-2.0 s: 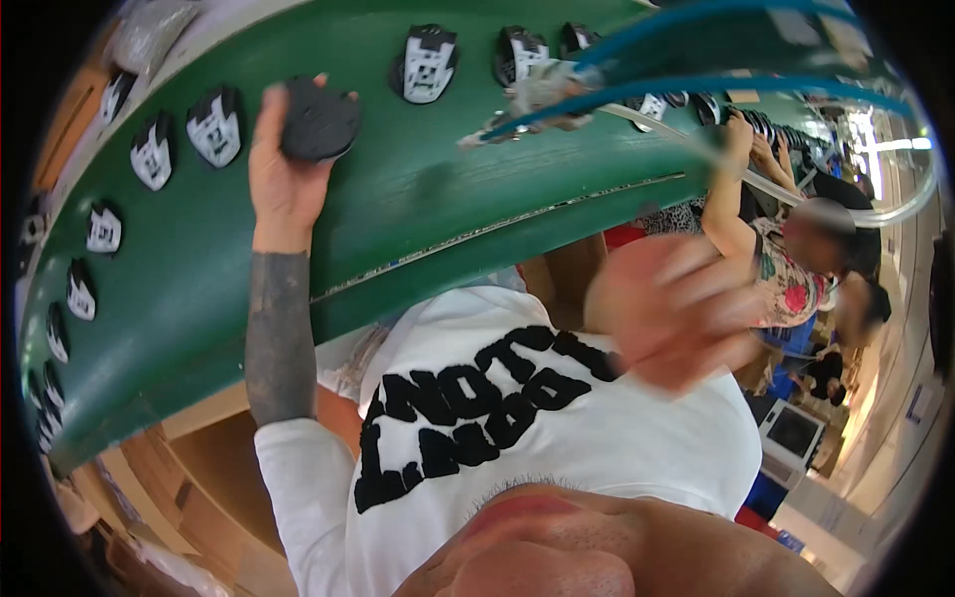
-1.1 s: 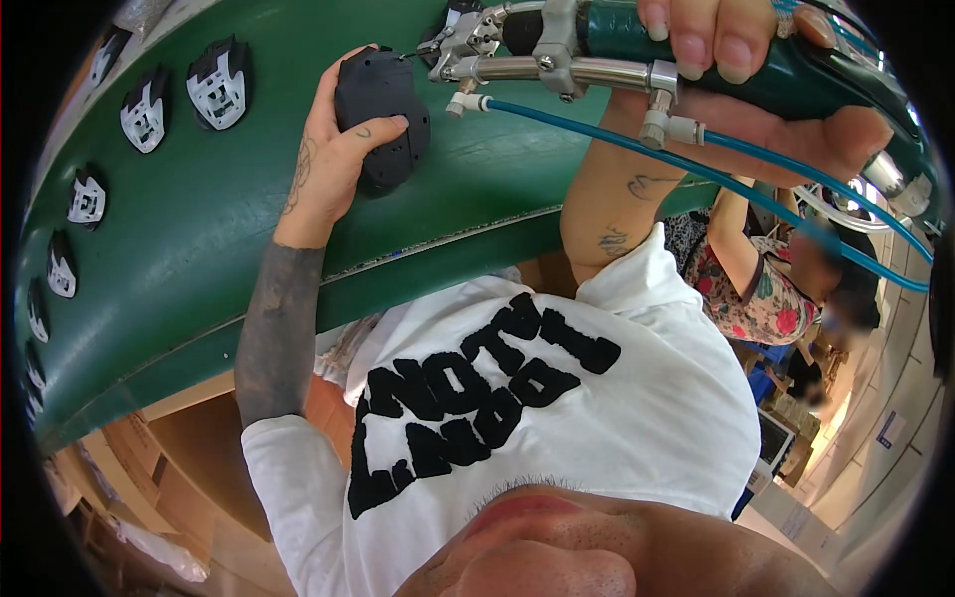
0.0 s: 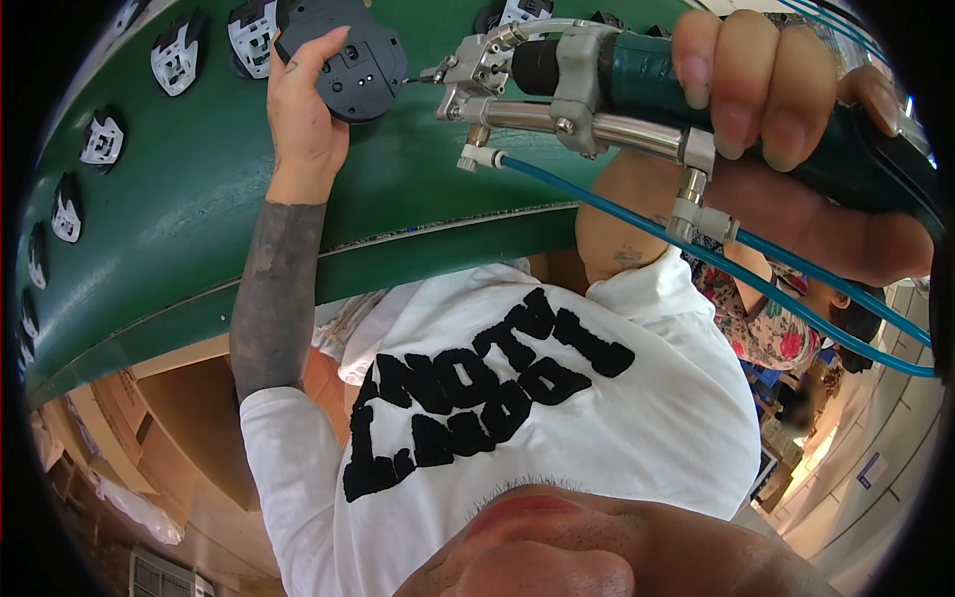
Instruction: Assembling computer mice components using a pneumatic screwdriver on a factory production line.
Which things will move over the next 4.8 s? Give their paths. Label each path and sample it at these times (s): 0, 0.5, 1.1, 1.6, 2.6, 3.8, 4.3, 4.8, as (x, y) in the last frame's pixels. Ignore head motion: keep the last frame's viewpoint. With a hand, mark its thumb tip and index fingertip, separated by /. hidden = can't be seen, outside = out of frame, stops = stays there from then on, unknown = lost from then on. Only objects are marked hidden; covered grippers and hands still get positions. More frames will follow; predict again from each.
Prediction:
green pneumatic screwdriver: (664, 82) (623, 72) (617, 113) (693, 121) (745, 108) (744, 111) (734, 110) (754, 90)
black and white computer mouse: (346, 57) (354, 61) (361, 65) (358, 70) hidden (455, 47) (456, 51) (478, 69)
left hand: (332, 35)/(328, 11) (330, 33)/(332, 7) (296, 24)/(354, 3) (313, 16)/(346, 2) (509, 78)/(509, 65) (442, 12)/outside (441, 16)/(479, 9) (469, 26)/(497, 14)

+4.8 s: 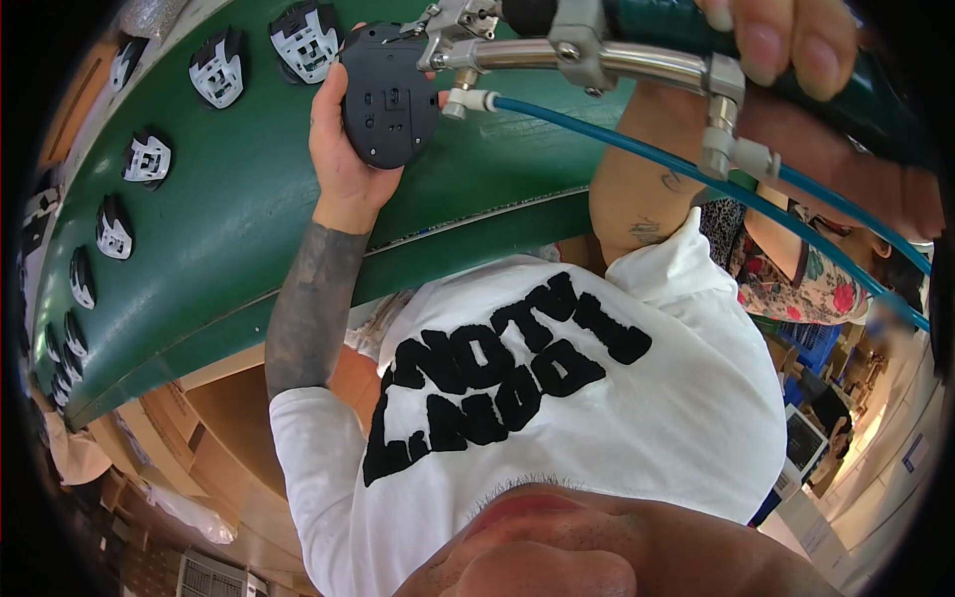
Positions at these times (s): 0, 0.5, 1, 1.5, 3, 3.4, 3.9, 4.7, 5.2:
green pneumatic screwdriver: (671, 18) (627, 3) (738, 20) (705, 4) outside (720, 19) (499, 71) (546, 37) (388, 68)
black and white computer mouse: (388, 94) (395, 102) (374, 38) stops
black and white computer mouse: (306, 42) (306, 42) (314, 26) (355, 83) (380, 97) (354, 82) (333, 81) (293, 86) (280, 97)
left hand: (330, 69)/(373, 35) (344, 70)/(389, 35) (361, 23)/(302, 1) (295, 57)/(338, 4) (310, 64)/(366, 16) (280, 62)/(325, 19) (259, 70)/(298, 31) (207, 96)/(247, 41) (197, 107)/(236, 48)

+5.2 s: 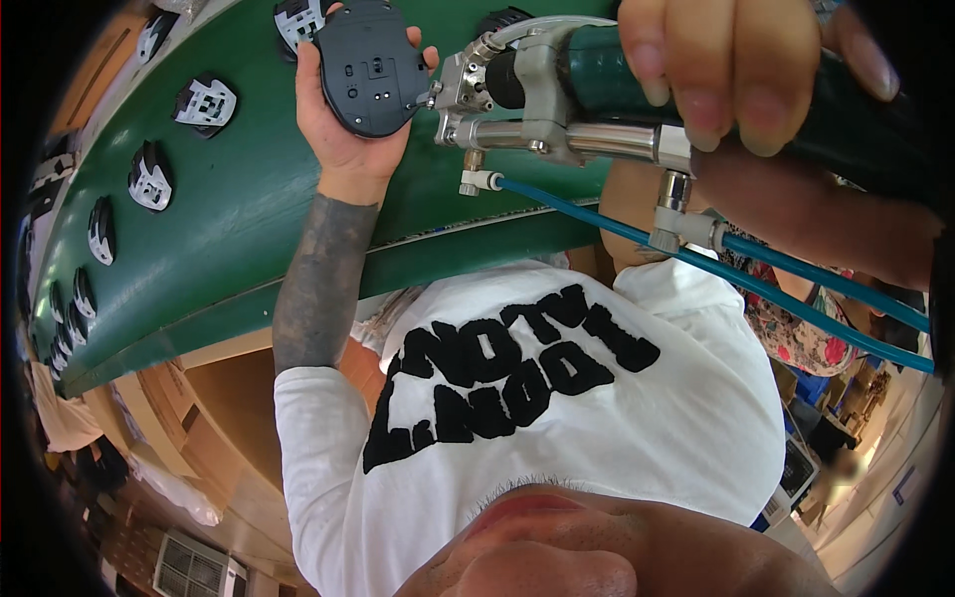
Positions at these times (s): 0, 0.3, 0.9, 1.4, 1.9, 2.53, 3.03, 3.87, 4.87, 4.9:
green pneumatic screwdriver: (619, 75) (650, 60) (708, 51) (714, 56) (691, 40) (655, 17) (637, 13) (604, 10) (605, 49) (612, 46)
black and white computer mouse: (369, 69) (361, 65) (364, 64) (398, 47) (389, 30) stops
black and white computer mouse: (297, 24) (297, 24) (297, 24) (297, 24) (296, 35) (353, 91) (352, 96) (360, 105) (282, 79) (282, 79)
left hand: (294, 55)/(348, 7) (305, 43)/(346, 7) (346, 40)/(361, 8) (412, 15)/outside (302, 7)/outside (312, 94)/(357, 26) (303, 101)/(356, 30) (331, 98)/(376, 41) (360, 92)/(357, 73) (361, 93)/(359, 75)

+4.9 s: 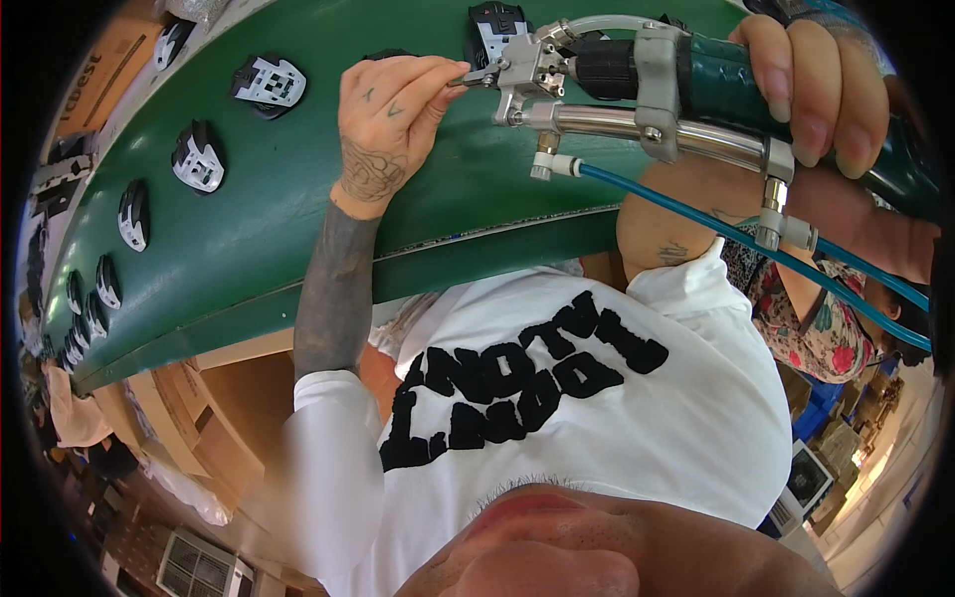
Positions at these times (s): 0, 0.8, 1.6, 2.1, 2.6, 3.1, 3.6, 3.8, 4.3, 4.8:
green pneumatic screwdriver: (721, 82) (679, 78) (686, 37) (665, 29) (564, 86) (493, 95) (567, 99) (507, 114) (690, 88) (742, 91)
black and white computer mouse: (391, 55) (391, 55) (419, 100) (422, 107) (341, 92) (344, 95) (357, 90) (365, 95) (422, 52) (431, 65)
left hand: (459, 86)/(465, 68) (457, 106)/(444, 86) (372, 75)/(412, 37) (386, 78)/(421, 36) (306, 93)/(319, 36) (307, 93)/(330, 41) (307, 75)/(344, 42) (308, 77)/(346, 43) (464, 66)/(437, 13) (323, 31)/(272, 20)

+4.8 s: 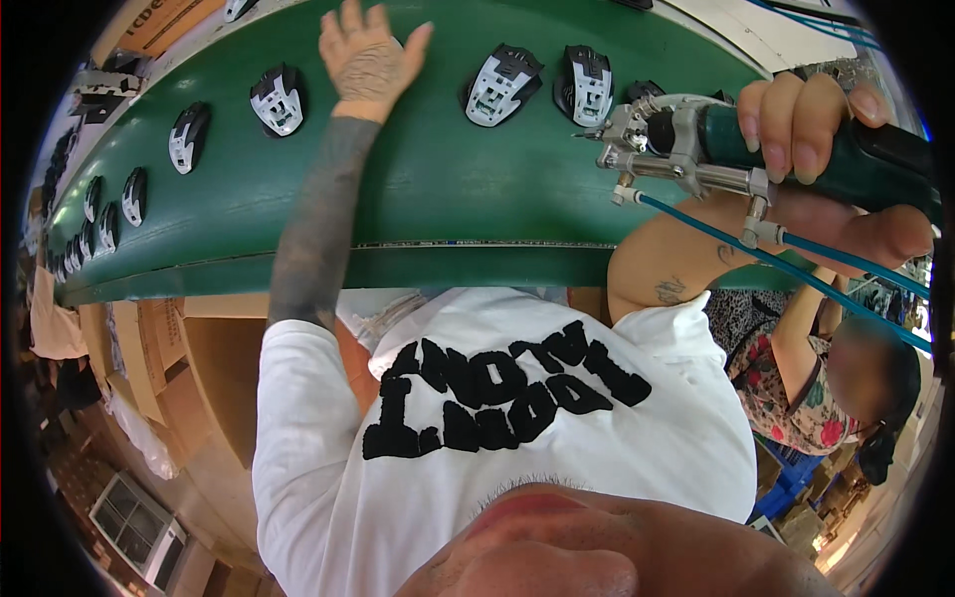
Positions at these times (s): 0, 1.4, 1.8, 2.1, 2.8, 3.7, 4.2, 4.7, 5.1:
green pneumatic screwdriver: (731, 134) (680, 79) (680, 79) (606, 55) (685, 72) (702, 97) (706, 85) (683, 72) (680, 69)
black and white computer mouse: (363, 60) (363, 60) (363, 60) (377, 64) (411, 75) (470, 101) (461, 94) (483, 110) (463, 96)
left hand: (415, 28)/(376, 3) (176, 87)/(176, 74) (121, 130)/(121, 126) (413, 66)/(380, 33) (373, 41)/(410, 28) (437, 61)/(479, 43) (431, 55)/(471, 39) (453, 66)/(498, 55) (444, 58)/(482, 43)
right hand: (917, 286)/(859, 104) (880, 162)/(778, 15) (885, 216)/(795, 25) (874, 123)/outside (883, 227)/(839, 60) (804, 145)/(844, 115) (888, 256)/(850, 94) (877, 241)/(833, 68) (876, 257)/(848, 92)

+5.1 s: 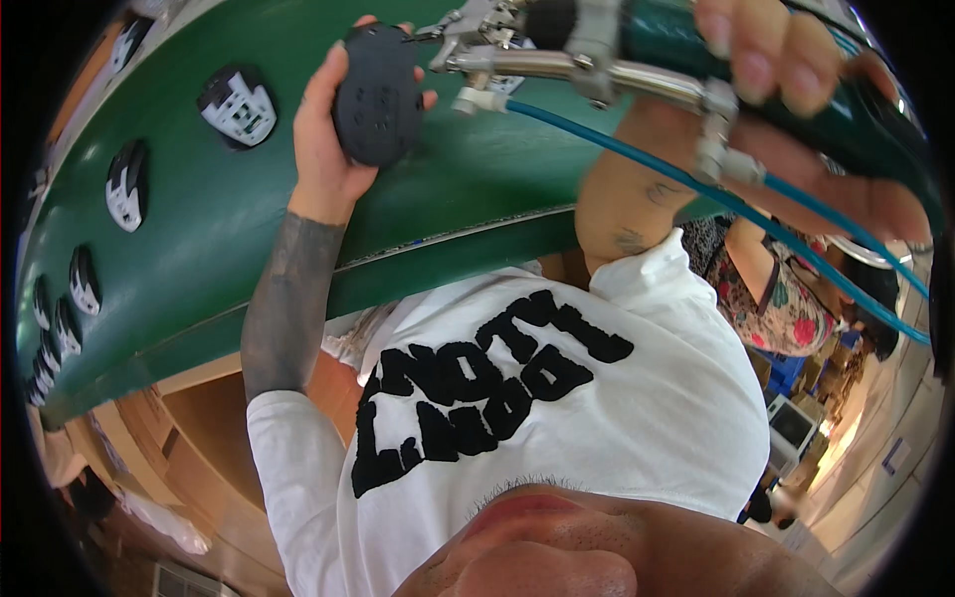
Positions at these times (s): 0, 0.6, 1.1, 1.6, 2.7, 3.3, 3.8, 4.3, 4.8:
green pneumatic screwdriver: (664, 33) (582, 88) (683, 106) (562, 110) (711, 55) (688, 47) (720, 61) (661, 28) (552, 106)
black and white computer mouse: (376, 94) (312, 90) (313, 80) (343, 88) (468, 117) (468, 117) (468, 117) (468, 117) hidden
black and white computer mouse: (237, 106) (237, 106) (237, 106) (237, 106) (315, 89) (344, 103) (356, 107) (365, 109) (300, 85)
left hand: (343, 52)/(387, 21) (250, 51)/(291, 6) (262, 51)/(300, 14) (293, 49)/(342, 19) (248, 65)/(306, 7) (285, 72)/(348, 14) (314, 70)/(369, 27) (312, 75)/(366, 28) (211, 77)/(248, 18)

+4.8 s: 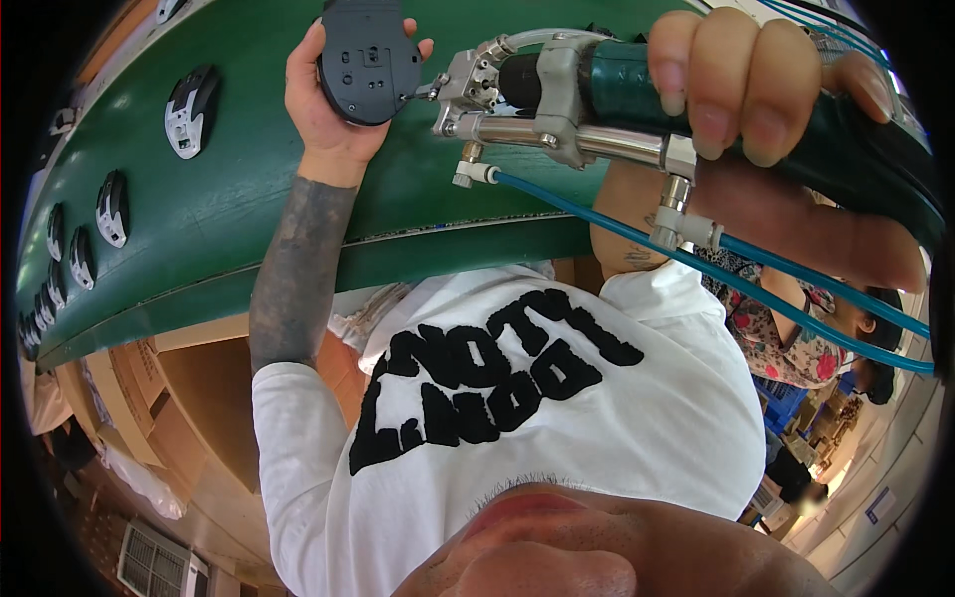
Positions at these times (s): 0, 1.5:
green pneumatic screwdriver: (634, 84) (531, 96)
left hand: (316, 20)/outside (332, 40)/(369, 7)

